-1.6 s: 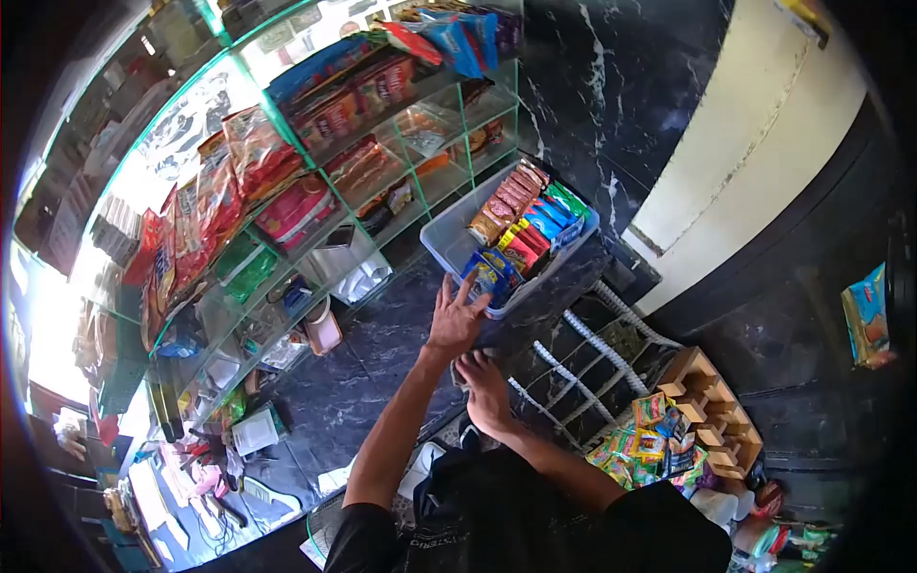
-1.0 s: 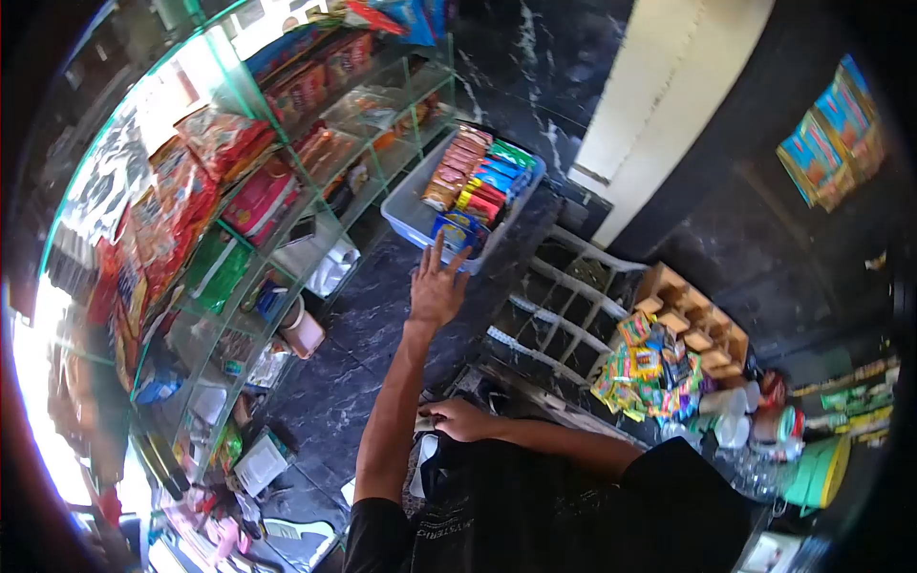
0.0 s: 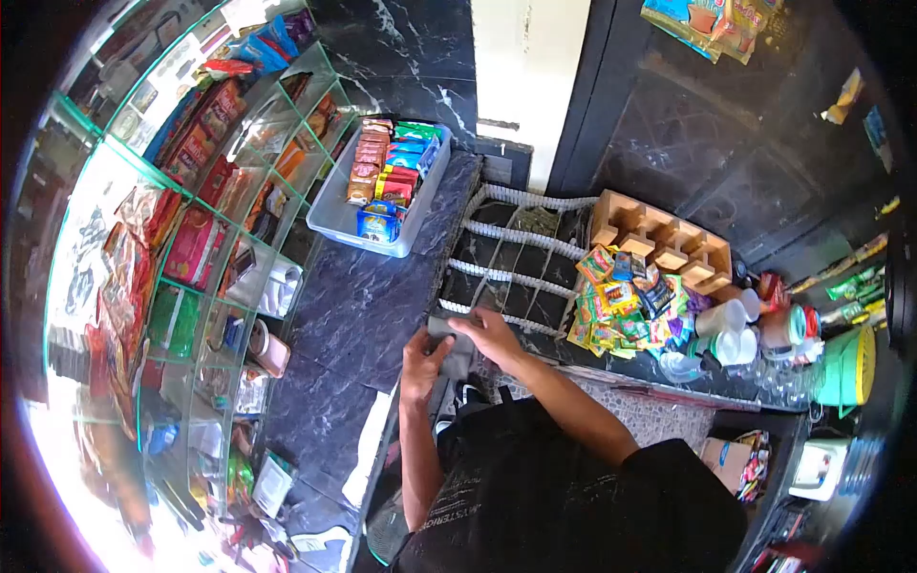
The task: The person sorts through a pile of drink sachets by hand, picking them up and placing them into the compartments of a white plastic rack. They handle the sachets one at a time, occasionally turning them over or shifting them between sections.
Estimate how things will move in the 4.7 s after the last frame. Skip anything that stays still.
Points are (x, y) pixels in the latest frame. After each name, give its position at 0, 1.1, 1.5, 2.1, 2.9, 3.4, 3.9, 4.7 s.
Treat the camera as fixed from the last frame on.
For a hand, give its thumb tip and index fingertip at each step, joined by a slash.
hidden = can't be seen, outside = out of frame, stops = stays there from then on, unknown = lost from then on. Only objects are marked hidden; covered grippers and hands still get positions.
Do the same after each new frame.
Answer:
gray folded cloth: (450, 341) (384, 319) stops
yellow drink sachet: (619, 297) (619, 297) (619, 297) (614, 297) (577, 314) (564, 313) (564, 297) (564, 284)
left hand: (451, 339)/(449, 331) (498, 348)/(492, 340) (612, 356)/(602, 337) (595, 349)/(587, 340) (579, 327)/(577, 317) (572, 311)/(580, 312) (559, 282)/(569, 285) (555, 274)/(563, 276)
right hand: (454, 320)/(462, 331) (587, 372)/(588, 375) (611, 344)/(615, 331) (618, 290)/(615, 298) (589, 294)/(588, 294) (580, 277)/(575, 279) (564, 300)/(560, 273) (626, 307)/(642, 304)

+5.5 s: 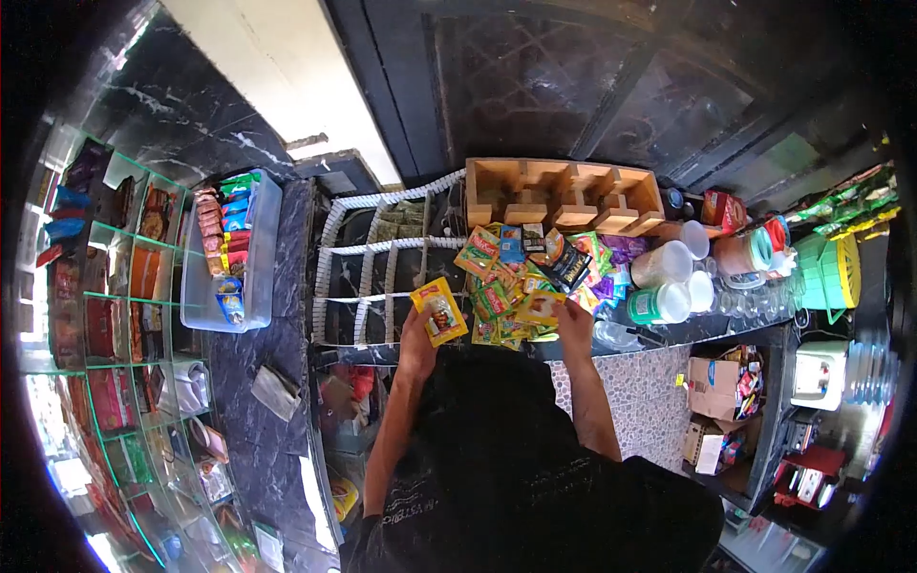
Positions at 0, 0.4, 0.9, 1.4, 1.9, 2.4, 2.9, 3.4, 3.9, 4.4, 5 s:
yellow drink sachet: (440, 311) (440, 302) (447, 340) (450, 339) (447, 329) (445, 282) (438, 308) (441, 304) stops
yellow drink sachet: (540, 308) (475, 307) (444, 336) (448, 333) (447, 326) (446, 283) (438, 308) (441, 304) stops
left hand: (427, 304)/(434, 294) (424, 291)/(443, 284) (453, 329)/(447, 305) (459, 334)/(458, 321) (465, 335)/(467, 324) (391, 319)/(387, 307) (447, 315)/(431, 302) (438, 306)/(425, 296) (427, 298)/(417, 292) (382, 535)/(388, 534) (362, 529)/(383, 521)
right hand: (553, 303)/(557, 298) (480, 286)/(473, 276) (419, 310)/(432, 302) (429, 321)/(429, 306) (439, 320)/(444, 310) (454, 270)/(463, 269) (444, 309)/(444, 299) (451, 298)/(448, 289) (471, 305)/(482, 299) (539, 298)/(547, 292) (527, 287)/(535, 284)

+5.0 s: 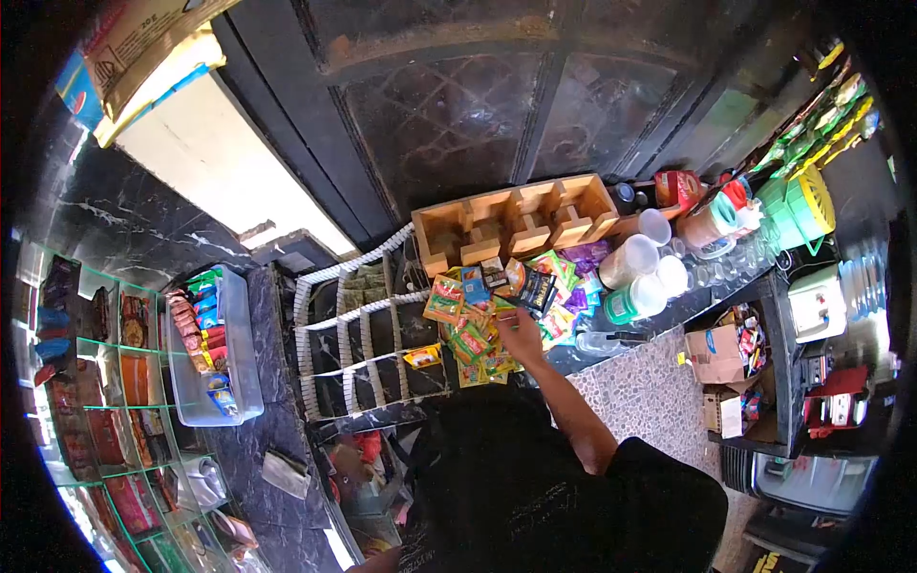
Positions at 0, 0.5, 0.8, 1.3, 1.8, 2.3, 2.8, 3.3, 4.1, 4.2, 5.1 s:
orange NutriSari sachet: (444, 298) (442, 299) (444, 300) (418, 346) (418, 376) (409, 378) (417, 373) (403, 373) (430, 413) (436, 408) (409, 413)
orange NutriSari sachet: hidden hidden hidden (469, 333) (469, 333) (467, 338) (443, 357) (402, 374) (426, 416) (432, 411) (406, 416)
left hand: outside outside (362, 416)/(376, 385) (400, 358)/(412, 347) (414, 375)/(412, 362) (403, 371)/(407, 355) (380, 363)/(411, 343) (418, 378)/(419, 361) (436, 409)/(447, 387) (444, 402)/(456, 390) (413, 421)/(435, 395)
right hand: (498, 322)/(506, 317) (446, 321)/(442, 290) (454, 311)/(451, 294) (425, 399)/(414, 374) (469, 327)/(468, 316) (464, 320)/(471, 316) (437, 336)/(437, 322) (416, 381)/(396, 356) (406, 384)/(384, 368) (414, 350)/(400, 334) (416, 406)/(401, 384)

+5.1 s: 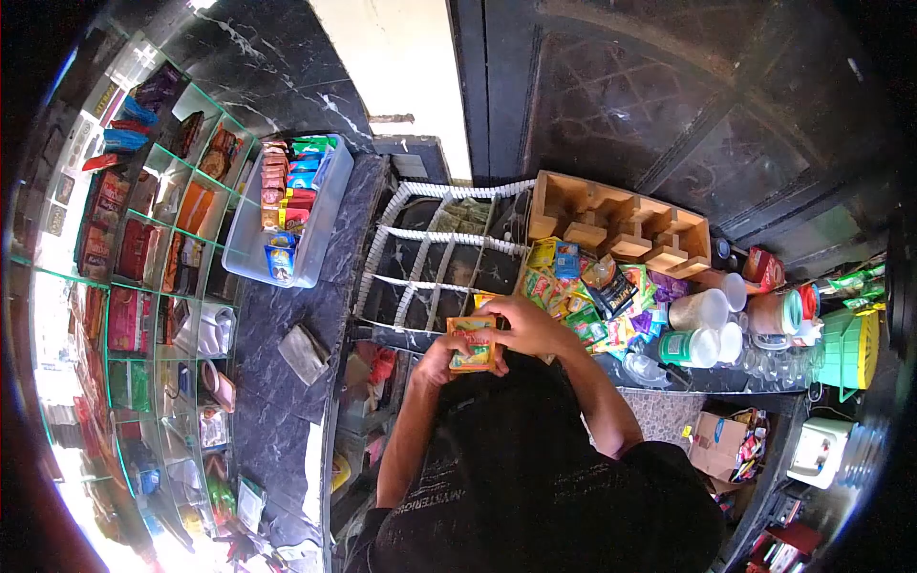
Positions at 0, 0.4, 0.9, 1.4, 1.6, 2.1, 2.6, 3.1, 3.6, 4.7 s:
orange NutriSari sachet: (471, 344) (483, 314) (426, 274) (397, 233) (393, 236) (403, 235) stops
orange NutriSari sachet: (471, 344) (483, 314) (426, 274) (398, 233) (393, 236) (403, 235) stops
left hand: (470, 353)/(500, 339) (483, 327)/(470, 306) (448, 282)/(413, 259) (419, 232)/(384, 226) (415, 232)/(381, 229) (419, 226)/(398, 228) (421, 232)/(403, 235) (412, 247)/(397, 254) (484, 288)/(490, 304) (499, 299)/(500, 305)
right hand: (480, 340)/(475, 315) (490, 306)/(494, 300) (449, 282)/(452, 266) (496, 303)/(499, 284) (507, 308)/(509, 291) (503, 309)/(502, 293) (508, 313)/(508, 297) (505, 324)/(515, 318) (529, 314)/(515, 295) (544, 294)/(571, 284)

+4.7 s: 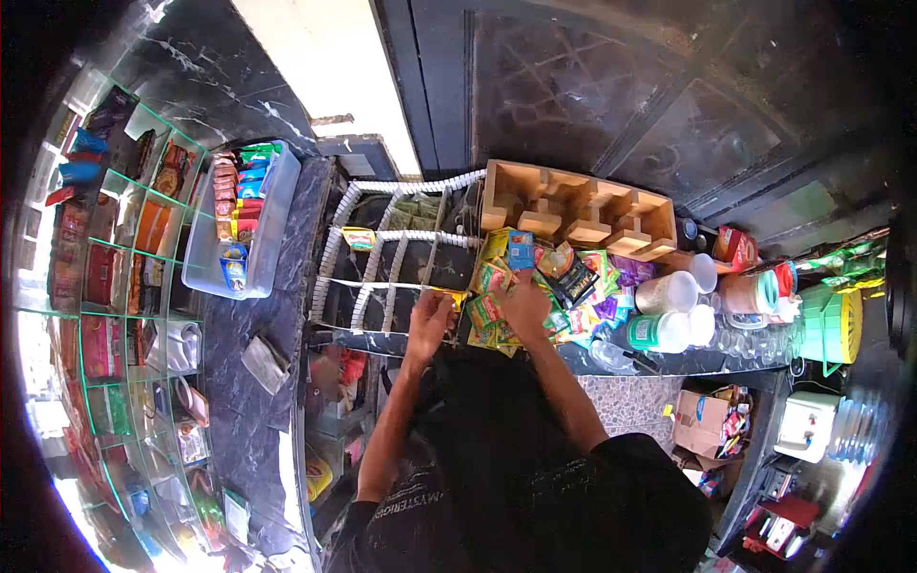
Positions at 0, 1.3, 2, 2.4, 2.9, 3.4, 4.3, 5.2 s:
orange NutriSari sachet: (487, 308) (440, 340) (443, 332) (440, 325) (442, 316) (433, 322) (427, 306) (454, 301)
orange NutriSari sachet: (496, 281) (453, 316) (446, 326) (459, 303) (471, 284) (434, 319) (426, 303) (413, 304)
left hand: (450, 297)/(451, 303) (435, 334)/(466, 293) (437, 295)/(459, 288) (443, 307)/(452, 288) (439, 299)/(452, 289) (410, 285)/(450, 281) (396, 282)/(415, 290) (394, 292)/(420, 283)
right hand: (499, 287)/(527, 275) (468, 295)/(461, 283) (443, 334)/(428, 289) (477, 262)/(477, 230) (481, 268)/(473, 264) (434, 303)/(421, 296) (434, 310)/(432, 306) (462, 268)/(454, 263)

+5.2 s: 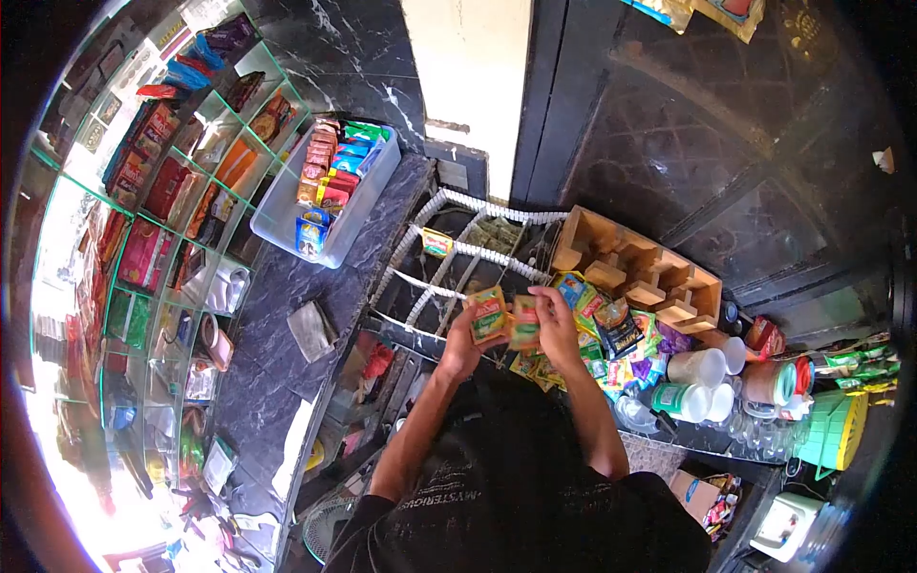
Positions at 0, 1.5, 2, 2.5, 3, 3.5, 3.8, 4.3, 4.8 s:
orange NutriSari sachet: (526, 322) (476, 292) (430, 244) (427, 244) (436, 248) stops
orange NutriSari sachet: (487, 315) (474, 295) (430, 245) (427, 245) (436, 248) stops
orange-green NutriSari sachet: hidden hidden hidden hidden hidden (572, 324) (565, 325) (579, 324) (542, 299)
left hand: (471, 299)/(494, 298) (494, 311)/(462, 279) (451, 252)/(420, 236) (447, 249)/(410, 235) (452, 259)/(418, 237) (438, 246)/(412, 234) (476, 264)/(479, 270) (530, 308)/(527, 296) (519, 302)/(532, 300)
right hand: (540, 295)/(532, 289) (488, 297)/(492, 294) (515, 314)/(519, 300) (521, 323)/(524, 307) (519, 326)/(521, 309) (556, 326)/(561, 328) (562, 318)/(569, 332) (585, 326)/(595, 326) (523, 332)/(530, 302)

